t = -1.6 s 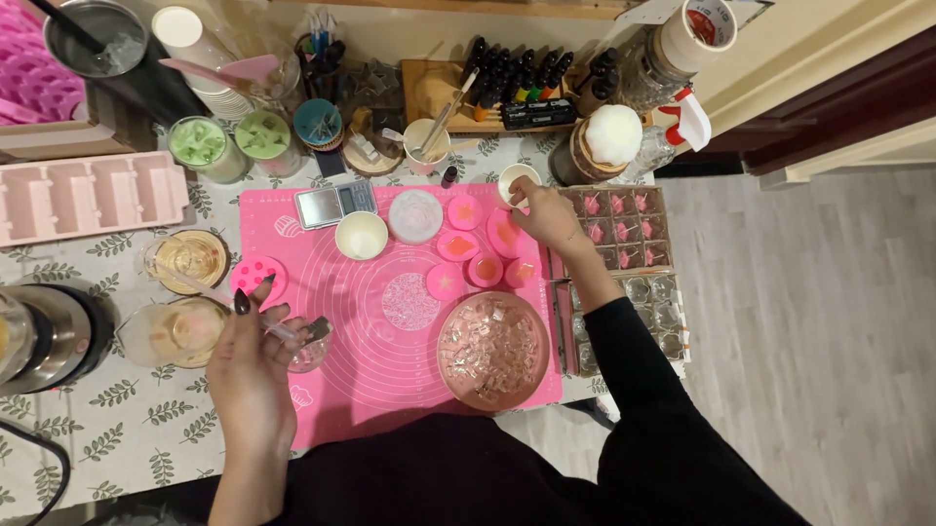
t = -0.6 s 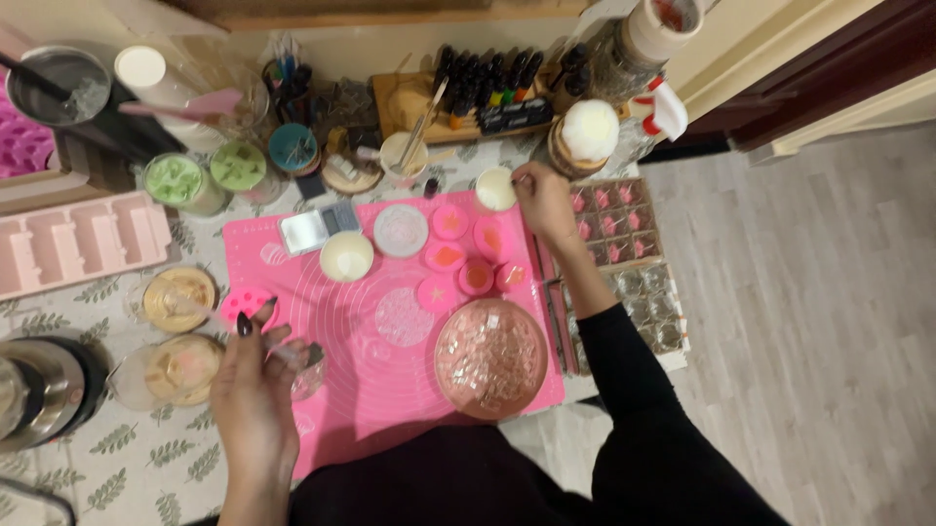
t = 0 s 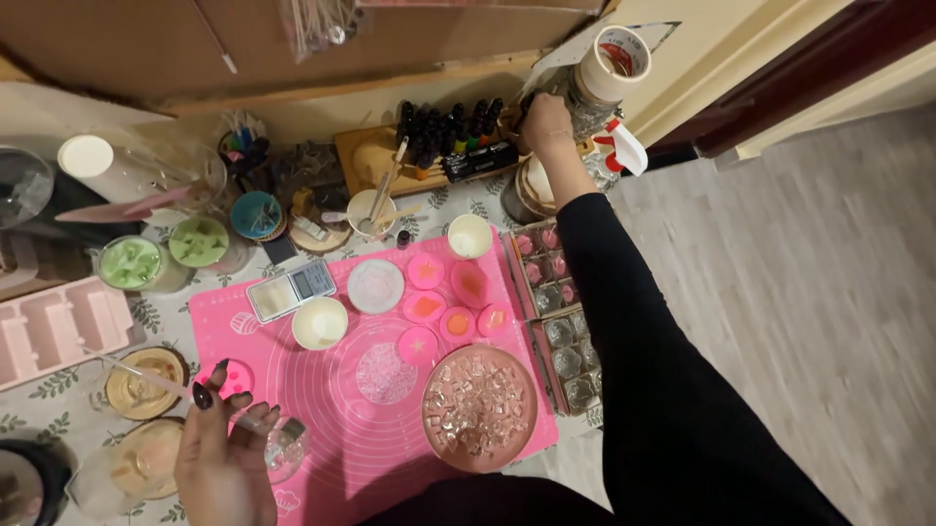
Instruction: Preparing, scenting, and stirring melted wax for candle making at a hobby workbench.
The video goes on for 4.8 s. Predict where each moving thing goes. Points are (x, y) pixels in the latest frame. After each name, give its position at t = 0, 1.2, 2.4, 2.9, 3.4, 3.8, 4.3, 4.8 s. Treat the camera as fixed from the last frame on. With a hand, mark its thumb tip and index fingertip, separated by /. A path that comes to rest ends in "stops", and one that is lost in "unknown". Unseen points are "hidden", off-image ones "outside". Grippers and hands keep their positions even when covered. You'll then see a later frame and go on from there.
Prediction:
clear plastic pipette: (164, 383) (260, 314) outside outside outside outside outside outside
small amber glass bottle: (524, 110) (268, 402) outside outside outside outside outside outside
black bottle cap: hidden (207, 452) hidden hidden hidden hidden hidden outside
left hand: (202, 401)/(221, 375) (292, 379)/(278, 374) outside outside outside outside outside outside
right hand: (536, 118)/(539, 109) (244, 417)/(266, 390) outside outside outside outside outside outside/(162, 524)

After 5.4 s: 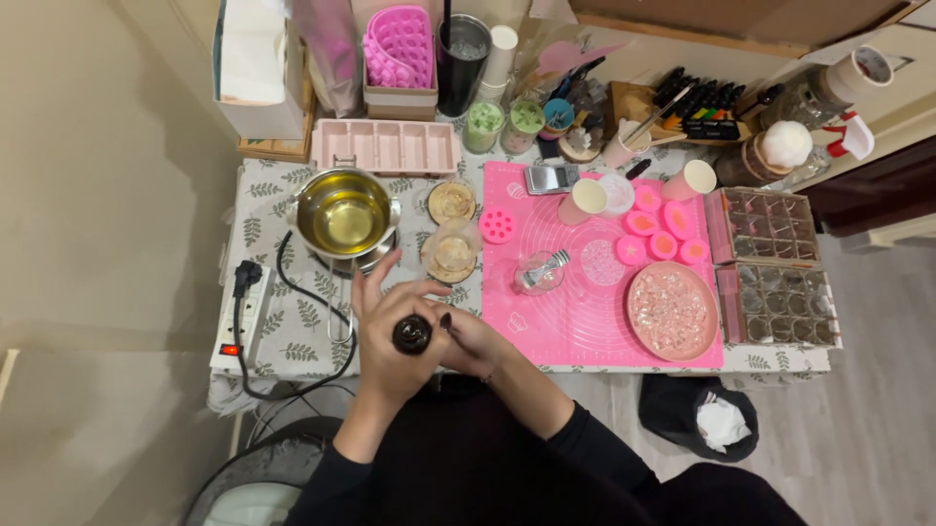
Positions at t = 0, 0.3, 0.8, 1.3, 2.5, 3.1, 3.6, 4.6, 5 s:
clear plastic pipette: (410, 260) (454, 253) (541, 185) (539, 175) (361, 191) (356, 208) (353, 218) (352, 217) (366, 202)
small amber glass bottle: (411, 335) (446, 308) (466, 279) (460, 243) (304, 248) (320, 246) (339, 243) stops
left hand: (442, 324)/(431, 331) (476, 297)/(465, 297) (491, 269)/(485, 271) (488, 233)/(473, 242) (324, 245)/(306, 234) (341, 248)/(313, 225) (363, 247)/(334, 223) (355, 247)/(330, 222) (353, 249)/(329, 223)
right hand: (428, 316)/(410, 322) (461, 284)/(435, 257) (560, 197)/(558, 191) (561, 180)/(549, 167) (406, 164)/(406, 161) (379, 188)/(380, 194) (362, 206)/(367, 209) (357, 218)/(351, 188) (381, 186)/(376, 178)

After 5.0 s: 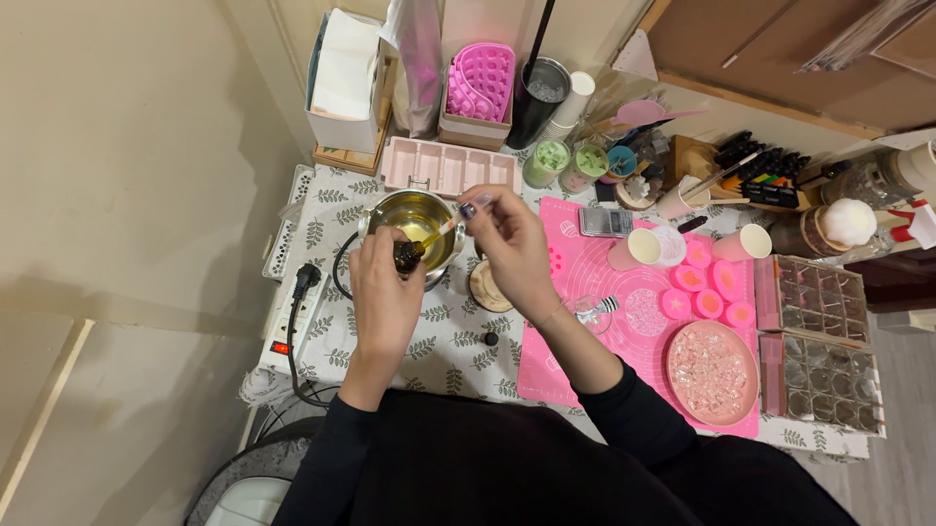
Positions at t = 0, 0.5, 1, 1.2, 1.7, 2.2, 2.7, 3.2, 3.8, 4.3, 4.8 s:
clear plastic pipette: (450, 225) (466, 206) (477, 190) (490, 176) (464, 198) (454, 197) (450, 201) (443, 206) (440, 214) stops
small amber glass bottle: (405, 256) (407, 250) (400, 246) (392, 248) (369, 258) (358, 255) (355, 261) (354, 267) stops
left hand: (419, 266)/(403, 239) (419, 261)/(402, 234) (412, 254)/(396, 230) (403, 255)/(388, 234) (390, 253)/(371, 245) (381, 253)/(364, 245) (379, 258)/(361, 247) (378, 263)/(358, 252) stops
right hand: (469, 212)/(463, 204) (502, 177)/(495, 179) (516, 158)/(507, 164) (541, 142)/(530, 149) (488, 170)/(484, 173) (470, 174)/(465, 176) (462, 178)/(463, 186) (455, 186)/(458, 193) (450, 192)/(456, 202) (456, 201)/(455, 202) (460, 200)/(463, 205)

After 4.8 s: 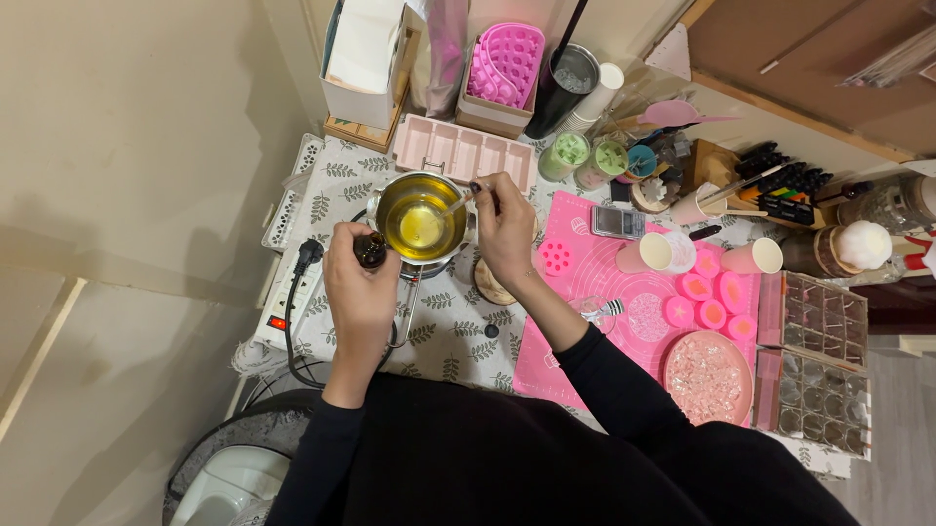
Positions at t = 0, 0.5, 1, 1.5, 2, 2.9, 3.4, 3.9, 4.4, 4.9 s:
clear plastic pipette: (462, 200) (471, 205) (507, 190) (476, 216) (445, 234) (448, 227) (454, 218) (484, 188) (491, 169) (454, 196)
small amber glass bottle: (370, 251) (374, 252) (388, 247) (405, 247) (423, 248) (420, 247) (416, 245) (408, 238) (367, 244) (371, 245)
left hand: (393, 247)/(372, 237) (397, 251)/(379, 236) (403, 253)/(387, 236) (421, 257)/(402, 231) (441, 255)/(423, 228) (437, 258)/(417, 229) (431, 256)/(412, 228) (420, 249)/(402, 220) (383, 248)/(364, 232) (387, 250)/(370, 237)
right hand: (478, 186)/(480, 191) (491, 191)/(492, 194) (548, 173)/(547, 186) (515, 198)/(511, 208) (458, 220)/(458, 220) (458, 212)/(458, 201) (475, 199)/(473, 190) (526, 154)/(518, 156) (518, 145)/(513, 149) (467, 182)/(468, 183)

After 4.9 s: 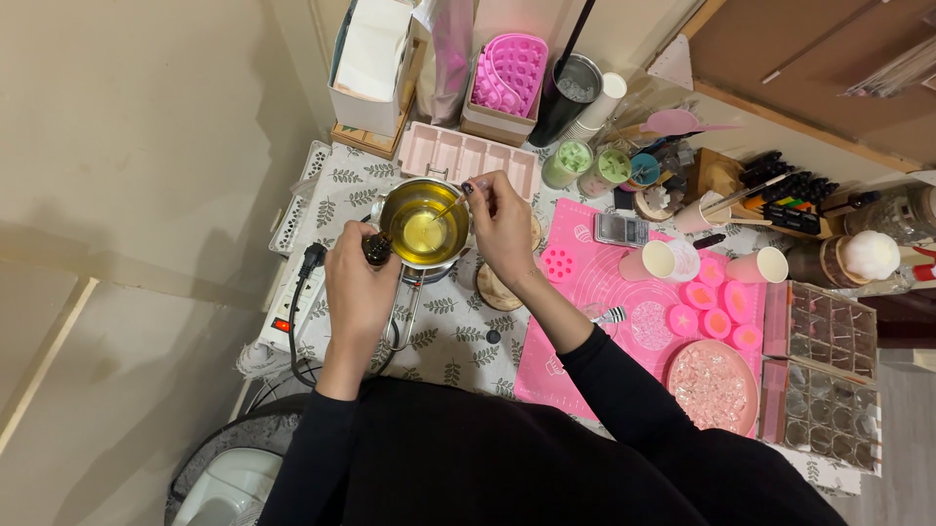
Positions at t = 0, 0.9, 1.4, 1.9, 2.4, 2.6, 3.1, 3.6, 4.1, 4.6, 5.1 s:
clear plastic pipette: (458, 202) (459, 202) (457, 212) (462, 210) (483, 202) (477, 210) (435, 233) (434, 228) (446, 218) (486, 178) (448, 208)
small amber glass bottle: (376, 248) (372, 251) (375, 253) (377, 252) (394, 247) (400, 244) (413, 247) (408, 247) (405, 246) (376, 244) (365, 253)
left hand: (391, 254)/(375, 241) (390, 254)/(370, 238) (392, 255)/(373, 243) (395, 258)/(374, 242) (406, 251)/(393, 234) (414, 250)/(397, 231) (429, 256)/(411, 229) (423, 257)/(404, 230) (421, 256)/(402, 229) (390, 246)/(373, 234) (378, 257)/(360, 242)
right hand: (471, 188)/(472, 189) (469, 188)/(477, 197) (468, 198)/(477, 204) (478, 198)/(480, 201) (522, 181)/(519, 190) (516, 190)/(513, 199) (449, 223)/(449, 220) (436, 221)/(440, 206) (462, 200)/(460, 196) (514, 158)/(512, 157) (458, 194)/(462, 192)

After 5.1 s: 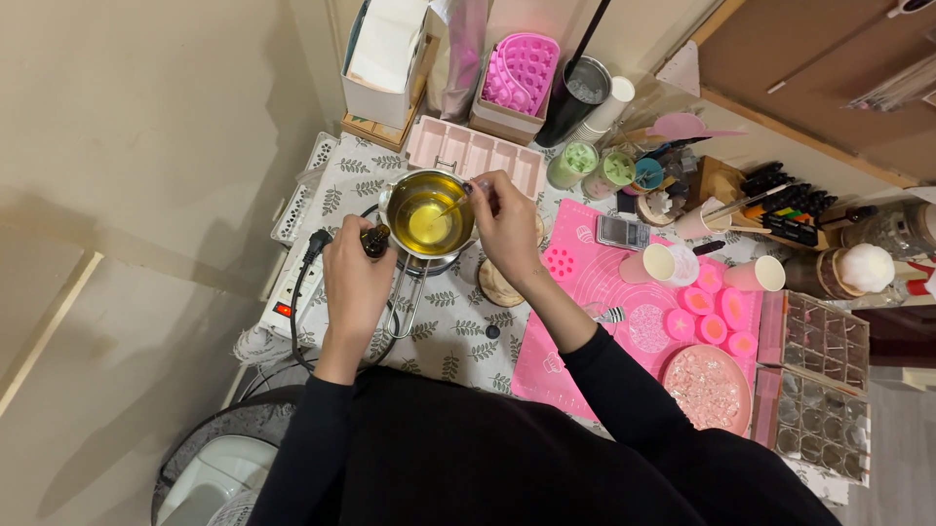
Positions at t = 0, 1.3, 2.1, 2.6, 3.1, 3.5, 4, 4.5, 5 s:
clear plastic pipette: (459, 200) (465, 215) (468, 212) (473, 218) (476, 217) (478, 214) (482, 223) (473, 244) (458, 251)
small amber glass bottle: (374, 241) (375, 256) (372, 259) (374, 262) (371, 266) (371, 266) (373, 267) (358, 248) (349, 230)
left hand: (387, 246)/(370, 230) (388, 262)/(373, 247) (385, 265)/(369, 249) (387, 268)/(372, 253) (385, 272)/(370, 258) (385, 271)/(368, 255) (391, 271)/(377, 257) (377, 254)/(360, 238) (368, 238)/(351, 219)
right hand: (471, 187)/(474, 185) (479, 202)/(488, 211) (482, 203)/(489, 206) (483, 208)/(491, 211) (493, 204)/(497, 212) (497, 208)/(501, 209) (500, 227)/(499, 216) (483, 260)/(483, 244) (464, 270)/(467, 253)

